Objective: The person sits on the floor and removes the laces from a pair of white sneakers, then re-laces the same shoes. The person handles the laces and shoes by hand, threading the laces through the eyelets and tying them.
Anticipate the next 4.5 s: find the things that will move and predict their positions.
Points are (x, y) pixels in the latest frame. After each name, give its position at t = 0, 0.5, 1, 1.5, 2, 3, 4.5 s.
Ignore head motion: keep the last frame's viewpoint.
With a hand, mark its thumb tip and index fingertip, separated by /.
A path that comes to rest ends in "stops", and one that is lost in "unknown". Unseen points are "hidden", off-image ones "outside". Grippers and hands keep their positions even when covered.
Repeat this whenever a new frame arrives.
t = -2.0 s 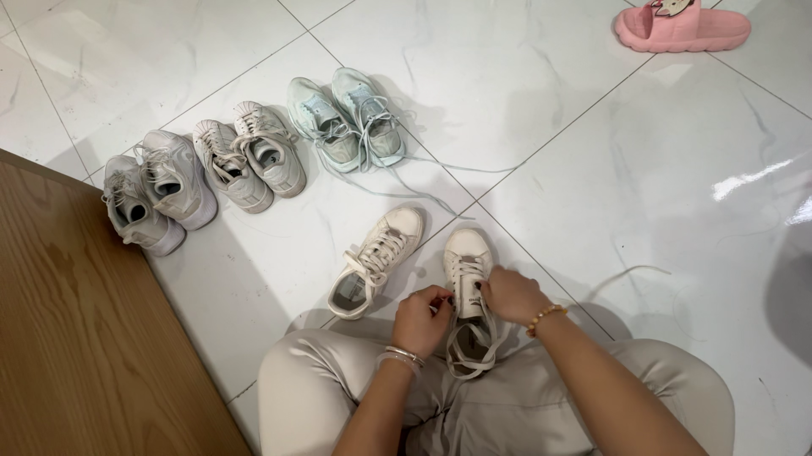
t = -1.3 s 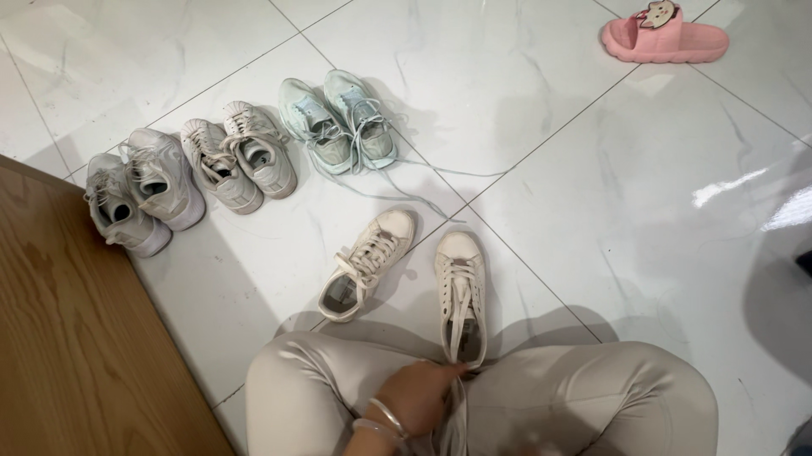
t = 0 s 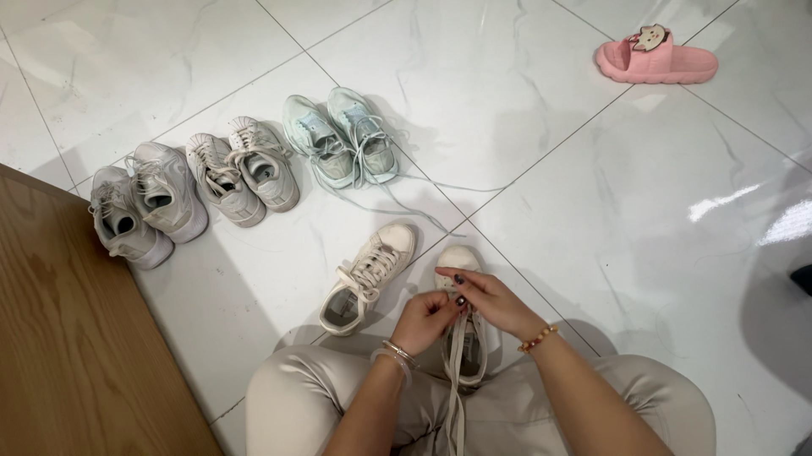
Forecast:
white shoelace: (457, 348) (458, 341) (459, 320) (518, 281) (467, 296) (512, 277) (509, 287)
left hand: (461, 303)/(451, 314) (451, 302)/(447, 304) (449, 311)/(448, 285) (447, 313)/(446, 295) (450, 312)/(444, 294) (458, 311)/(449, 291) (461, 292)/(463, 278)
right hand: (456, 286)/(436, 276) (490, 272)/(486, 266) (477, 288)/(479, 286) (592, 254)/(589, 244) (491, 303)/(486, 292) (557, 238)/(543, 221) (466, 309)/(494, 322)

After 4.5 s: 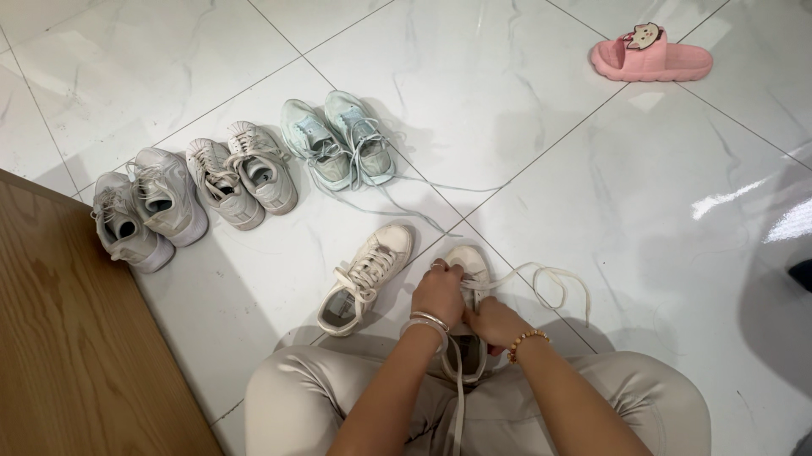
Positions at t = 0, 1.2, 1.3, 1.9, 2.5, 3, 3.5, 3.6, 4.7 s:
white shoelace: (495, 284) (449, 270) (448, 271) (452, 284) (468, 331) (445, 350) (453, 331) (455, 327) (499, 275)
left hand: (455, 290)/(457, 276) (369, 236)/(363, 248) (358, 240)/(350, 249) (342, 257)/(332, 271) outside (455, 387)/(464, 378) (438, 320)/(431, 296) (442, 321)/(436, 295) (436, 324)/(425, 322)
right hand: (459, 307)/(489, 320) (463, 305)/(482, 326) (464, 305)/(483, 317) (460, 305)/(495, 299) (469, 293)/(472, 289) (462, 441)/(457, 429) (467, 288)/(477, 284) (461, 285)/(472, 283) (603, 235)/(617, 247)

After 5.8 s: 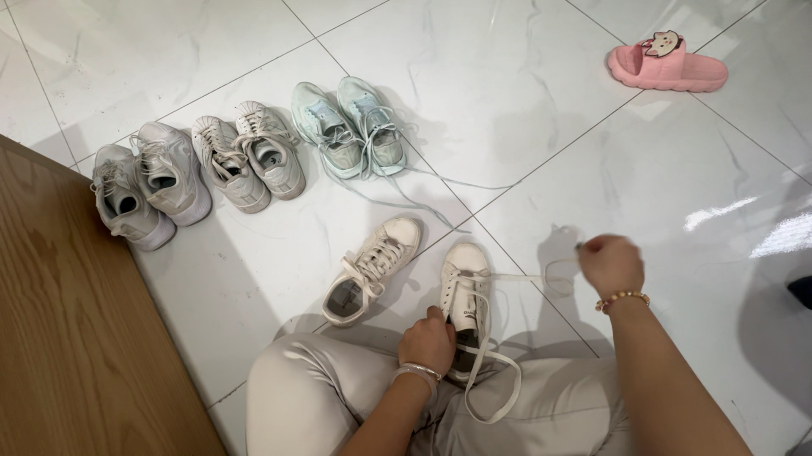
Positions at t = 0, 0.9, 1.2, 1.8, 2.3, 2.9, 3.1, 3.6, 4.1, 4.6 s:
white sneaker: (464, 310) (468, 310) (466, 312) (467, 315) (468, 315) (468, 315) (469, 316) (478, 319) (480, 321) (463, 306)
white shoelace: (491, 291) (486, 304) (484, 329) (484, 317) (497, 264) (487, 275) (534, 241) (563, 263) (540, 270) (523, 270)
left hand: (447, 326)/(435, 326) (450, 343)/(455, 293) (450, 344)/(449, 295) (449, 346)/(451, 299) (451, 345)/(451, 299) (453, 345)/(452, 298) (455, 348)/(453, 299) (455, 348)/(464, 300) (462, 348)/(450, 298) (458, 333)/(436, 291)
right hand: (575, 250)/(580, 256) (487, 261)/(489, 258) (473, 279)/(458, 277) (470, 285)/(455, 280) (538, 228)/(532, 223) (495, 242)/(484, 239) (587, 212)/(592, 210) (672, 212)/(687, 192) (488, 282)/(481, 288) (473, 327)/(455, 335)

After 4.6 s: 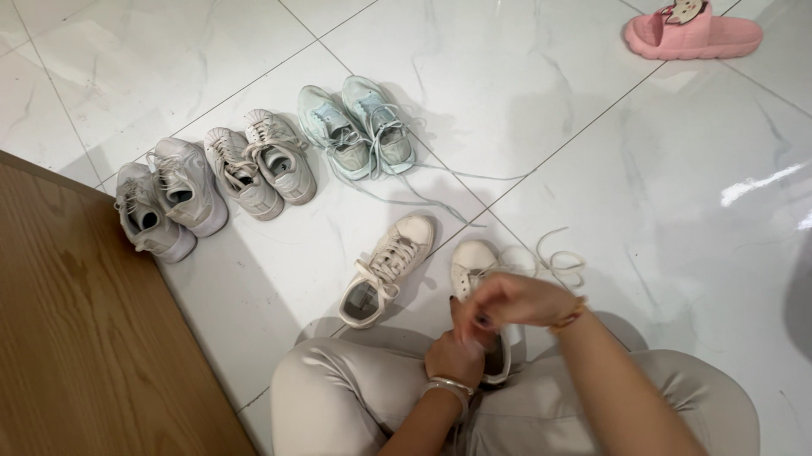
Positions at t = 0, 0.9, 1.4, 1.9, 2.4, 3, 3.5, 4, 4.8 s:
white shoelace: (533, 267) (489, 354) (487, 340) (480, 310) (528, 263) (533, 265) (558, 238) (518, 259) (601, 250)
left hand: (473, 333)/(449, 292) (470, 342)/(442, 298) (463, 343)/(442, 300) (469, 343)/(439, 303) (472, 340)/(445, 303) (474, 339)/(448, 306) (470, 346)/(452, 307) stops
right hand: (484, 329)/(466, 338) (500, 433)/(503, 424) (479, 273)/(470, 262) (481, 254)/(469, 243) (565, 206)/(563, 178) (473, 271)/(467, 268) (621, 193)/(605, 205) (541, 266)/(543, 265) outside

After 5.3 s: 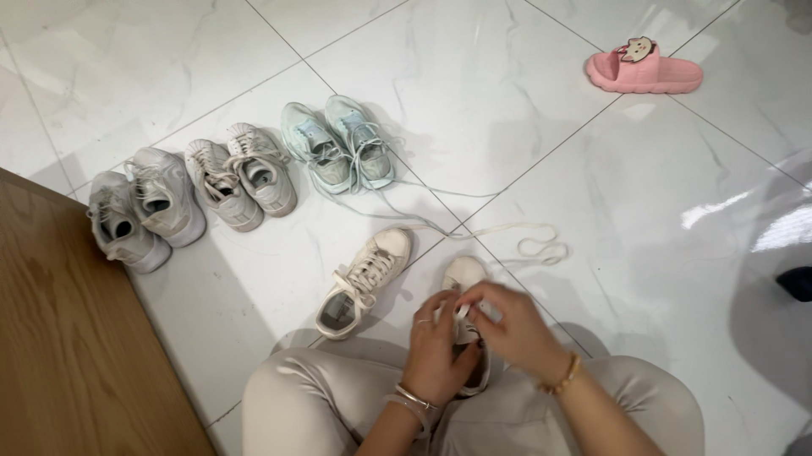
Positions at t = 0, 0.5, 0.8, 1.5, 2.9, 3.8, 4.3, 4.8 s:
white sneaker: (467, 323) (471, 329) (467, 331) (464, 314) (466, 286) stops
white sneaker: (364, 281) (364, 281) (364, 281) (364, 281) (426, 298) (413, 315) stops
white shoelace: (507, 232) (556, 311) (480, 288) (606, 251) (601, 274) stops
white shoelace: (363, 277) (363, 277) (363, 277) (363, 277) (428, 290) (419, 310) (420, 308) (425, 307)
left hand: (471, 344)/(455, 296) (448, 359)/(446, 364) (468, 311)/(473, 303) (444, 338)/(438, 328) (424, 325)/(414, 313) (359, 359)/(367, 355) (414, 337)/(426, 323) (423, 334)/(429, 325)
right hand: (476, 310)/(467, 302) (647, 235)/(641, 218) (483, 353)/(459, 326) (586, 284)/(596, 295) (454, 323)/(447, 290) (516, 369)/(506, 369) (444, 332)/(440, 323) (449, 333)/(435, 312)

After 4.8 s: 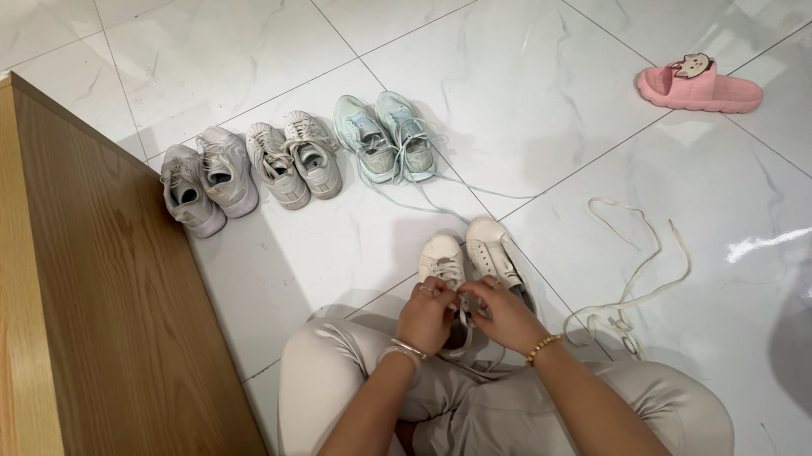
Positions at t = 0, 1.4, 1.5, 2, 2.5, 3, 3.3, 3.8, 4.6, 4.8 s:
white sneaker: (445, 293) (445, 293) (445, 293) (438, 296) (448, 297) (449, 299) (453, 298) (449, 293) (455, 308) (455, 307)
white shoelace: (452, 291) (446, 289) (450, 295) (441, 288) (452, 284) (459, 293) (466, 296) (461, 287) (412, 281) (457, 289)
left hand: (448, 314)/(455, 306) (408, 301)/(422, 283) (378, 284)/(393, 270) (441, 324)/(427, 312) (434, 321)/(432, 307) (435, 328)/(429, 323) (457, 318)/(446, 298) (456, 313)/(456, 307) (338, 247)/(339, 235) (444, 324)/(448, 264)
right hand: (474, 316)/(461, 295) (524, 382)/(527, 386) (547, 412)/(538, 416) (458, 303)/(464, 296) (473, 298)/(476, 296) (675, 206)/(659, 199) (524, 313)/(526, 319) (471, 332)/(475, 331) (470, 330)/(479, 341) (469, 329)/(477, 338)

